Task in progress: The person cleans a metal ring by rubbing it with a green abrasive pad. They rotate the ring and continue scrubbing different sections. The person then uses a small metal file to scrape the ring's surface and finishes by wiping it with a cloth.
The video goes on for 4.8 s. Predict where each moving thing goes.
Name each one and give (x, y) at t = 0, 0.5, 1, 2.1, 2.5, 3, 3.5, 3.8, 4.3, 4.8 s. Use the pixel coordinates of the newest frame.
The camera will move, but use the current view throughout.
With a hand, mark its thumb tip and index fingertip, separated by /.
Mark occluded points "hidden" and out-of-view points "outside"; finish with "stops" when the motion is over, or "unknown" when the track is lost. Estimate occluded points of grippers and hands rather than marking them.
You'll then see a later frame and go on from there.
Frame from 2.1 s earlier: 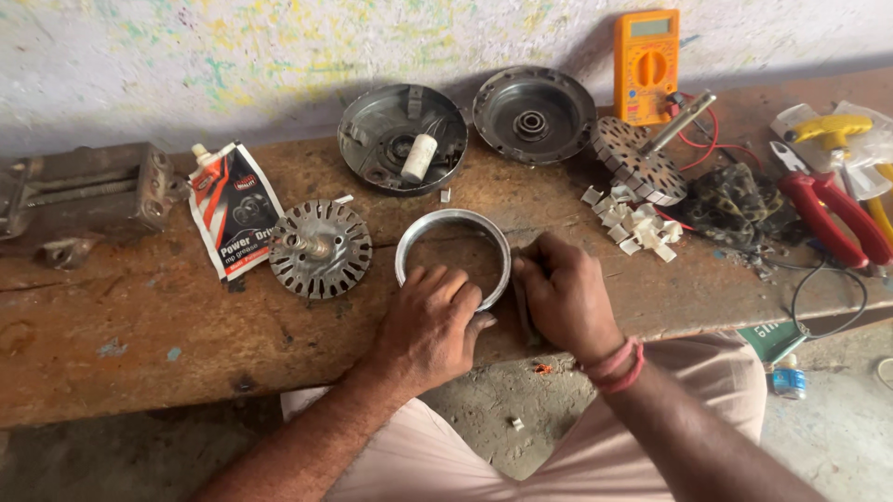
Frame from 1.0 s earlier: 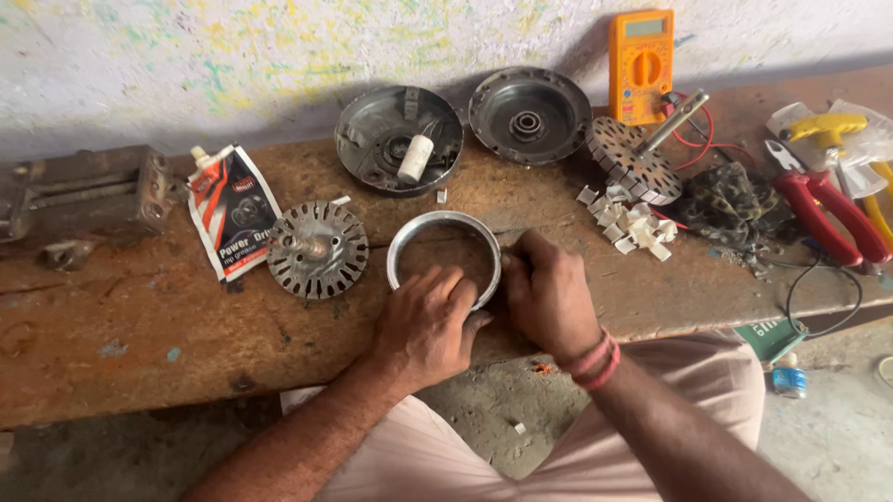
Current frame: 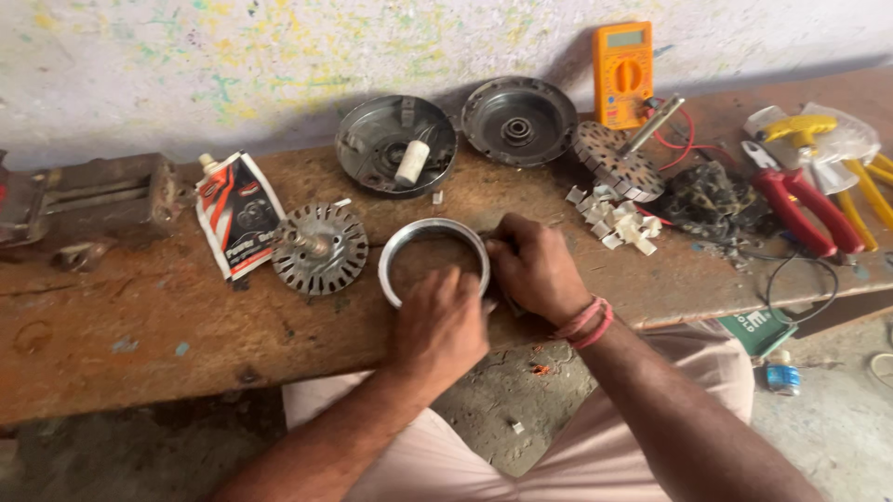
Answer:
metal ring with blue band: (434, 268) (439, 268) (437, 269) (441, 267) (445, 252) (448, 256) (462, 254) (450, 243) stops
green-backed abrasive sheet: (500, 275) (511, 269) (483, 237) (508, 238) (517, 238) (529, 252) (544, 236) (528, 167) (497, 217) (508, 208)
left hand: (486, 307)/(467, 289) (487, 320)/(466, 303) (485, 319)/(461, 305) (488, 316)/(463, 306) (424, 272)/(421, 289) (408, 253)/(417, 276) (467, 286)/(446, 290) (444, 239)/(430, 252) stops
right hand: (489, 241)/(496, 242) (487, 234)/(491, 235) (470, 224)/(475, 226) (468, 210)/(471, 207) (517, 225)/(521, 224) (521, 220)/(523, 226) (541, 210)/(537, 200) (516, 183)/(516, 173) (507, 203)/(506, 188) (498, 200)/(490, 197)

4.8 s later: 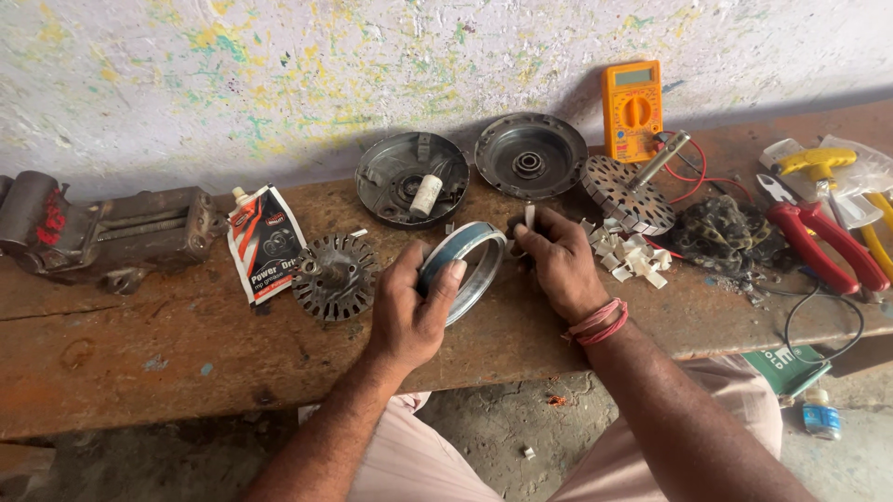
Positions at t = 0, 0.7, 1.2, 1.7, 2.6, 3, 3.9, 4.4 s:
metal ring with blue band: (462, 273) (463, 272) (460, 273) (462, 268) (473, 265) (477, 273) (482, 282) (472, 277)
green-backed abrasive sheet: (527, 237) (529, 240) (513, 232) (496, 235) (494, 215) (497, 219) (504, 231) (506, 238)
left hand: (456, 266)/(440, 279) (458, 270)/(440, 286) (455, 271)/(445, 279) (459, 272)/(446, 276) (469, 283)/(453, 285) (484, 294)/(465, 291) (494, 306)/(477, 294) (491, 304)/(474, 294)
right hand: (518, 229)/(510, 226) (515, 241)/(529, 223) (514, 239)/(508, 233) (498, 240)/(491, 223) (489, 219)/(479, 217) (506, 208)/(490, 215) (508, 217)/(492, 221) (516, 250)/(514, 244)

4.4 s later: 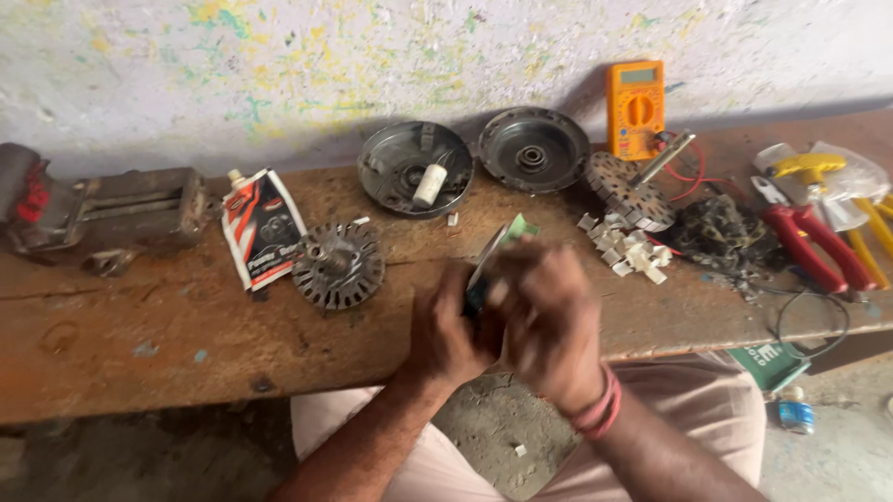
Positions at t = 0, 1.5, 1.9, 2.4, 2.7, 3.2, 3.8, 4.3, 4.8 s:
metal ring with blue band: (484, 268) (506, 276) (506, 276) (501, 280) (505, 284) (495, 281) (485, 278) (479, 297) (480, 297)
green-backed abrasive sheet: (520, 230) (530, 220) (527, 220) (526, 229) (527, 227) (527, 225) (524, 259) (513, 250) (510, 238)
left hand: (503, 295)/(484, 285) (518, 300)/(499, 291) (515, 299)/(499, 294) (516, 303)/(493, 299) (516, 309)/(494, 303) (519, 326)/(495, 283) (500, 311)/(485, 296) (510, 318)/(490, 306) (508, 321)/(488, 309)
right hand: (530, 241)/(527, 235) (530, 207)/(522, 224) (524, 206)/(517, 226) (527, 226)/(523, 242) (529, 219)/(519, 234) (533, 220)/(531, 232) (494, 306)/(493, 288) (516, 235)/(509, 247) (509, 230)/(498, 240)

